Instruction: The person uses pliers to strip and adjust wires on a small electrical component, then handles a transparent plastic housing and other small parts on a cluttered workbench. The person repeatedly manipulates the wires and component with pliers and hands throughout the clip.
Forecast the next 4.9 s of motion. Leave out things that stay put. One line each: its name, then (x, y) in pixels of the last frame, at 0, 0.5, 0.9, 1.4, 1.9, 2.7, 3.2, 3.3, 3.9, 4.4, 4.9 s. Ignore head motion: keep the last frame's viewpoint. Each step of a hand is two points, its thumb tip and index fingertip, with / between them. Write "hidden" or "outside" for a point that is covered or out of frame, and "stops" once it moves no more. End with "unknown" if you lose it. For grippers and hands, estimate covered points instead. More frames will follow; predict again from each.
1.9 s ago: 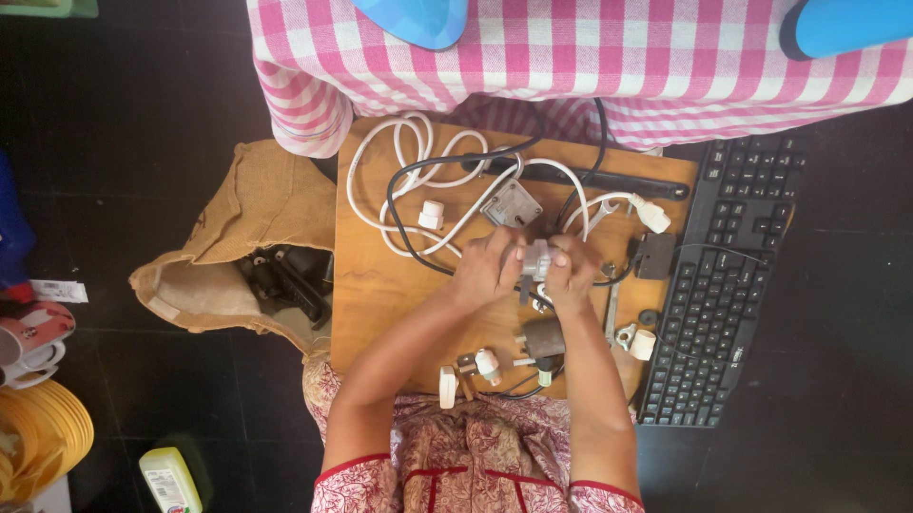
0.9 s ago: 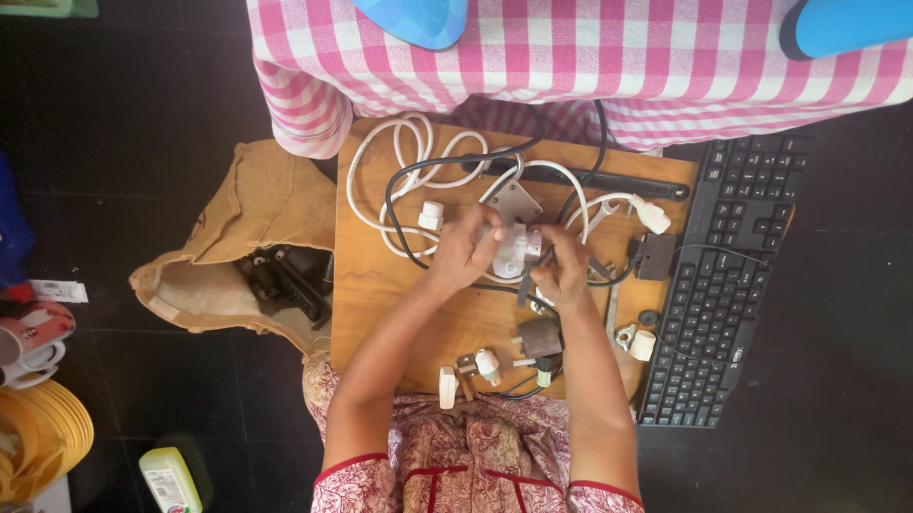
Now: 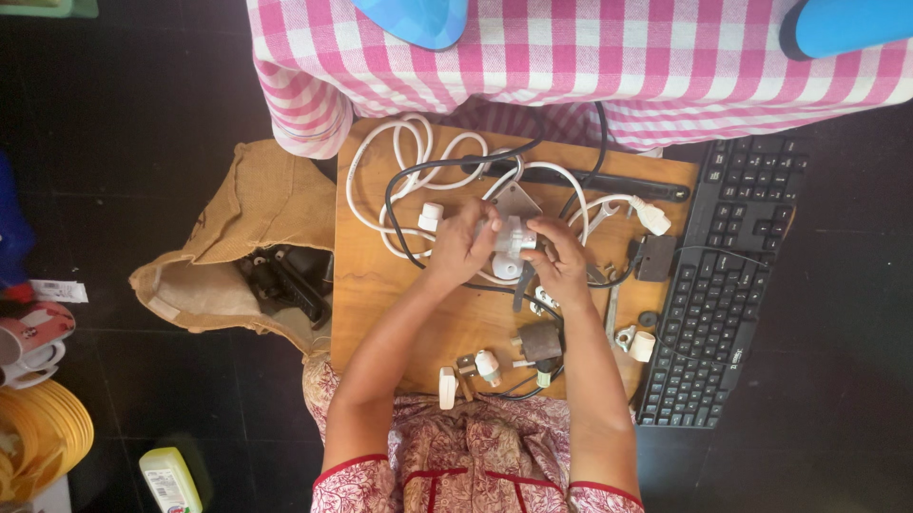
left hand: (494, 220)/(491, 217) (506, 246)/(492, 229) (505, 243)/(491, 226) (517, 242)/(499, 222) stops
right hand: (520, 254)/(532, 225) (527, 241)/(536, 235) (529, 241)/(533, 235) (532, 230)/(539, 227) stops

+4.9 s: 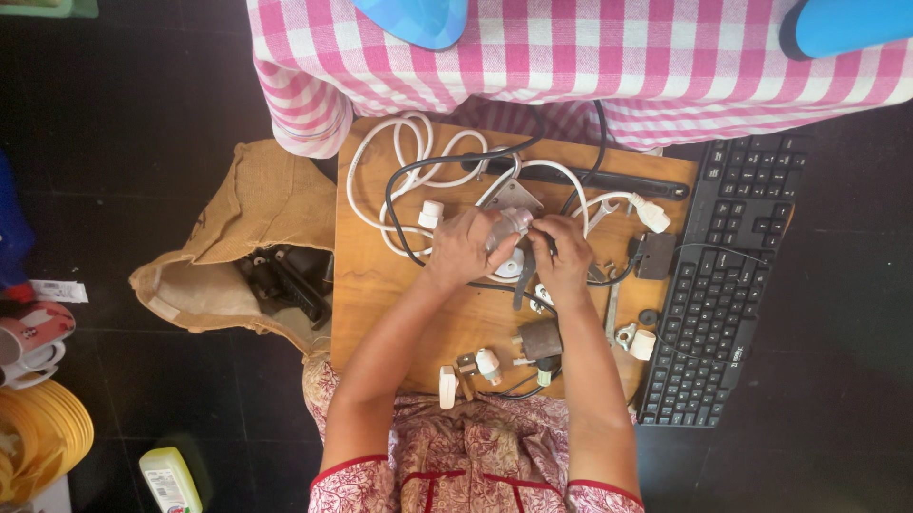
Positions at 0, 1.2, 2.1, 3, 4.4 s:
left hand: (516, 238)/(495, 216) (508, 256)/(492, 235) (524, 268)/(525, 224) (514, 244)/(519, 203) (517, 250)/(520, 211)
right hand: (532, 231)/(541, 222) (531, 246)/(537, 243) (541, 250)/(539, 234) (529, 238)/(534, 233) (531, 239)/(536, 234)

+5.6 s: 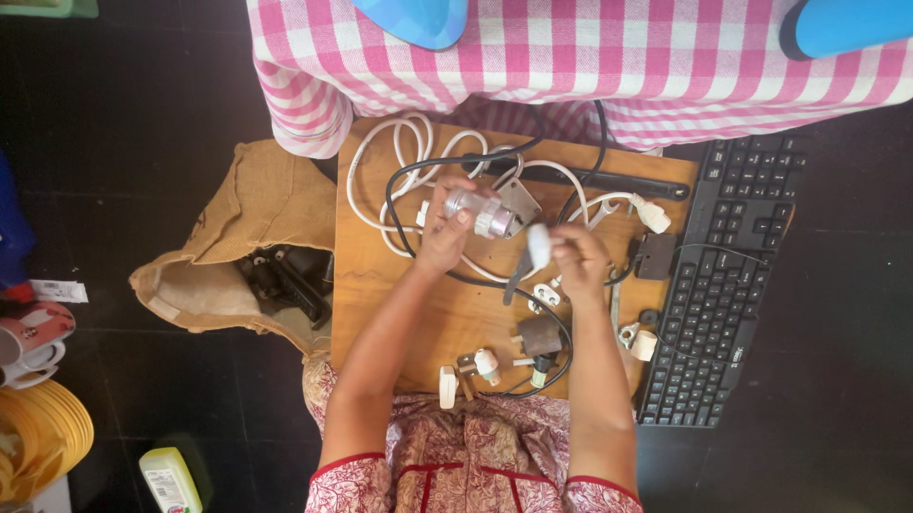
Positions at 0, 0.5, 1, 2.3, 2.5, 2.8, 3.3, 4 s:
transparent plastic housing: (479, 212) (510, 231) (508, 237) (517, 240) (518, 234) (518, 227) (517, 241) (517, 251)
round white plastic cap: (539, 245) (561, 229) (557, 229) (548, 238) (549, 231) (545, 226) (548, 239) (549, 249)
left hand: (465, 214)/(470, 185) (518, 255)/(494, 208) (520, 259)/(505, 216) (525, 259)/(527, 227) (524, 253)/(525, 221) (521, 247)/(519, 214) (524, 259)/(526, 226) (525, 269)/(528, 234)
right hand: (552, 248)/(549, 234) (576, 242)/(578, 223) (575, 236)/(573, 216) (553, 248)/(551, 220) (552, 253)/(551, 212) (539, 253)/(545, 208) (552, 249)/(548, 216) (555, 251)/(549, 220)

